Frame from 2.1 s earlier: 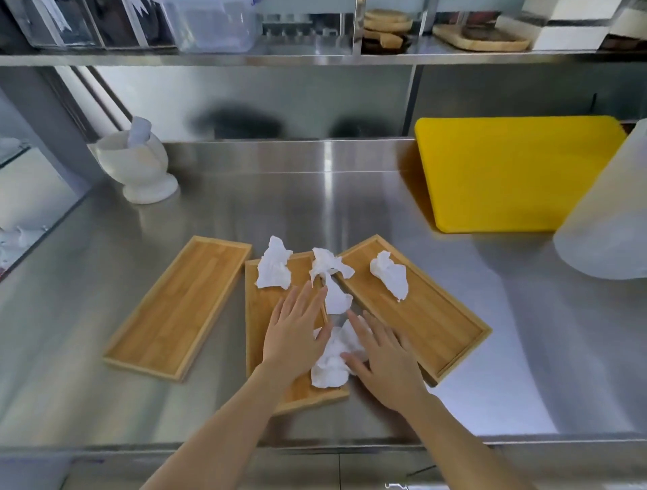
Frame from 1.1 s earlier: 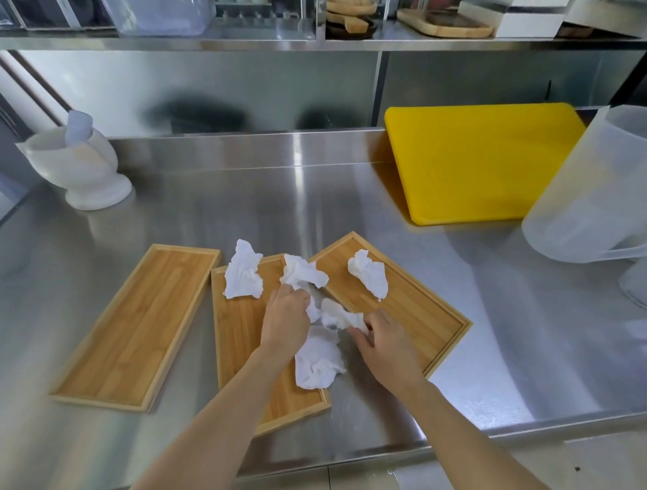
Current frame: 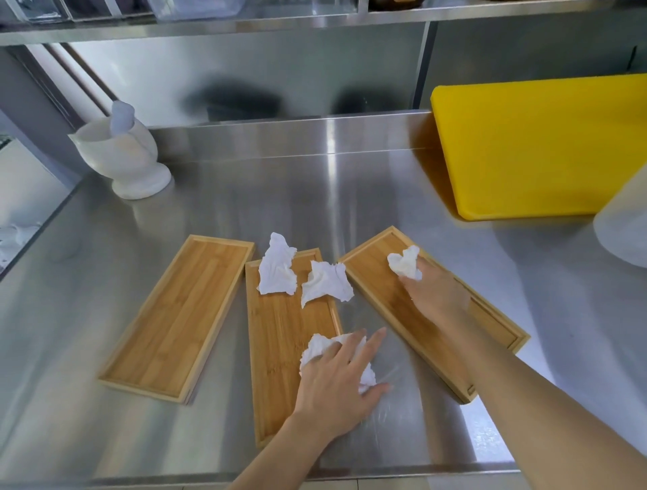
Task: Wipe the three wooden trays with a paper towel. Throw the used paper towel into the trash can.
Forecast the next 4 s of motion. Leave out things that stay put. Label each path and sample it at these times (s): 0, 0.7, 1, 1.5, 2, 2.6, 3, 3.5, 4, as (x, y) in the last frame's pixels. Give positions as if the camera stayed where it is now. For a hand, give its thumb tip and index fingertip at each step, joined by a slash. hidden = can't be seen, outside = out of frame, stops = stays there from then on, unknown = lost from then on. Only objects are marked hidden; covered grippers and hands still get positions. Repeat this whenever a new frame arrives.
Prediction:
crumpled white paper towel: (277, 268) (277, 268) (277, 268) (265, 264) (286, 278) (602, 406) outside outside outside
crumpled white paper towel: (327, 283) (327, 272) (330, 275) (193, 295) (203, 302) (556, 375) outside outside outside
crumpled white paper towel: (332, 359) (325, 328) (329, 334) (234, 359) (244, 363) (493, 423) outside outside outside
crumpled white paper towel: (405, 263) (413, 259) (391, 264) hidden hidden hidden hidden hidden hidden
left hand: (395, 385)/(381, 329) (346, 275)/(317, 247) (330, 277)/(320, 268) (206, 301)/(202, 329) (218, 303)/(212, 333) (509, 350)/(490, 367) outside outside outside
right hand: (405, 264)/(413, 266) (416, 254)/(420, 257) (396, 247)/(400, 266) (262, 259)/(284, 241) (297, 256)/(299, 260) (609, 372)/(611, 379) outside outside outside

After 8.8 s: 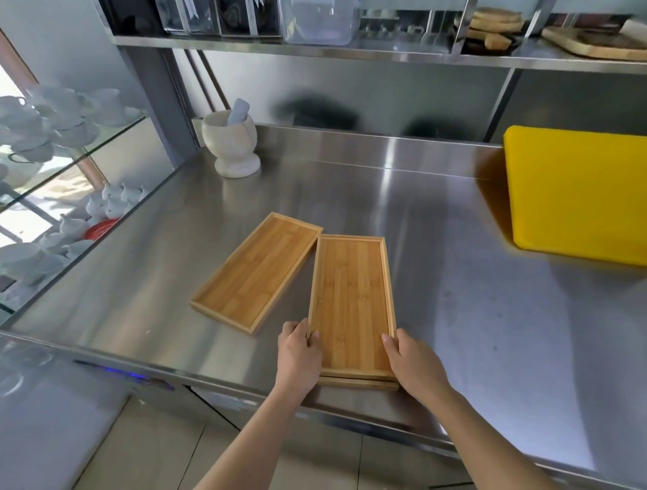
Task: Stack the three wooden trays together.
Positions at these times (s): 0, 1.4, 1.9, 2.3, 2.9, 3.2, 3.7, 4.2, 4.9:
rectangular wooden tray: (352, 302) (389, 297) (390, 297) (391, 367) stops
rectangular wooden tray: (260, 270) (260, 270) (260, 270) (260, 270) (266, 271) (260, 272) (274, 256) (371, 261) (389, 288)
left hand: (313, 329)/(320, 338) (362, 362)/(354, 353) (364, 367)/(354, 354) (333, 347)/(326, 332) (232, 292)/(207, 272) (223, 279)/(210, 272) (233, 258)/(231, 268) (327, 269)/(317, 288) (358, 310)/(351, 309)
right hand: (383, 332)/(393, 354) (423, 369)/(426, 359) (427, 371)/(423, 355) (414, 348)/(417, 338) (262, 291)/(295, 280) (264, 287)/(273, 282) (300, 264)/(306, 262) (402, 277)/(407, 277) (423, 306)/(432, 298)

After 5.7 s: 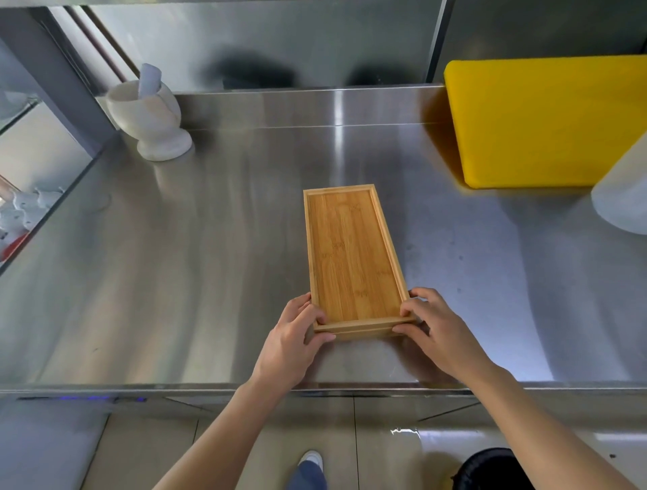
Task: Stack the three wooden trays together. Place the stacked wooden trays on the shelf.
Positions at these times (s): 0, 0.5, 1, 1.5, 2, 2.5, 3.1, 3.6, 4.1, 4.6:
rectangular wooden tray: (364, 331) (364, 331) (364, 328) (362, 327) (362, 335) (361, 308) (309, 129) outside (319, 5) outside
rectangular wooden tray: (364, 336) (364, 336) (364, 337) (363, 337) (362, 343) (359, 318) (296, 131) outside (316, 3) outside
rectangular wooden tray: (353, 254) (355, 256) (355, 257) (357, 254) (354, 256) (348, 236) (289, 43) outside outside outside
left hand: (332, 332)/(324, 321) (343, 333)/(325, 300) (325, 276)/(321, 294) (320, 288)/(320, 304) (331, 302)/(329, 314) (320, 265)/(328, 280) (254, 63)/(264, 95) outside outside outside
right hand: (394, 325)/(399, 317) (389, 329)/(397, 298) (407, 279)/(393, 287) (410, 279)/(395, 287) (404, 309)/(394, 305) (398, 269)/(384, 280) (342, 74)/(337, 91) outside outside outside

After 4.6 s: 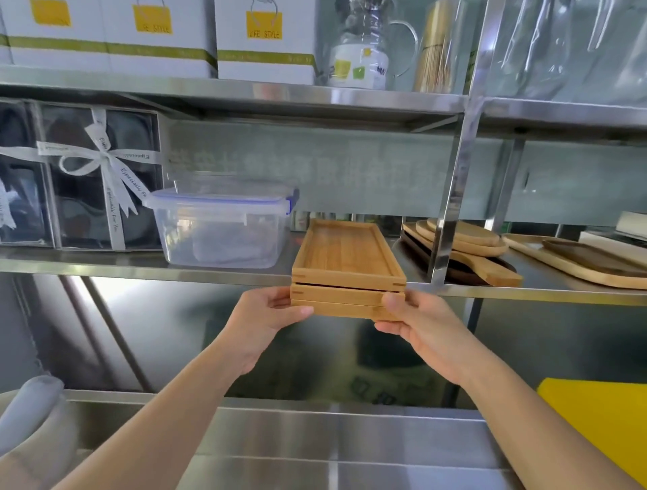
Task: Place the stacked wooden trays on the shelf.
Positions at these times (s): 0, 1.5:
rectangular wooden tray: (347, 297) (352, 264)
rectangular wooden tray: (347, 310) (351, 275)
rectangular wooden tray: (346, 252) (347, 235)
left hand: (312, 307)/(314, 293) (316, 258)/(310, 246)
right hand: (380, 291)/(369, 286) (374, 273)/(382, 253)

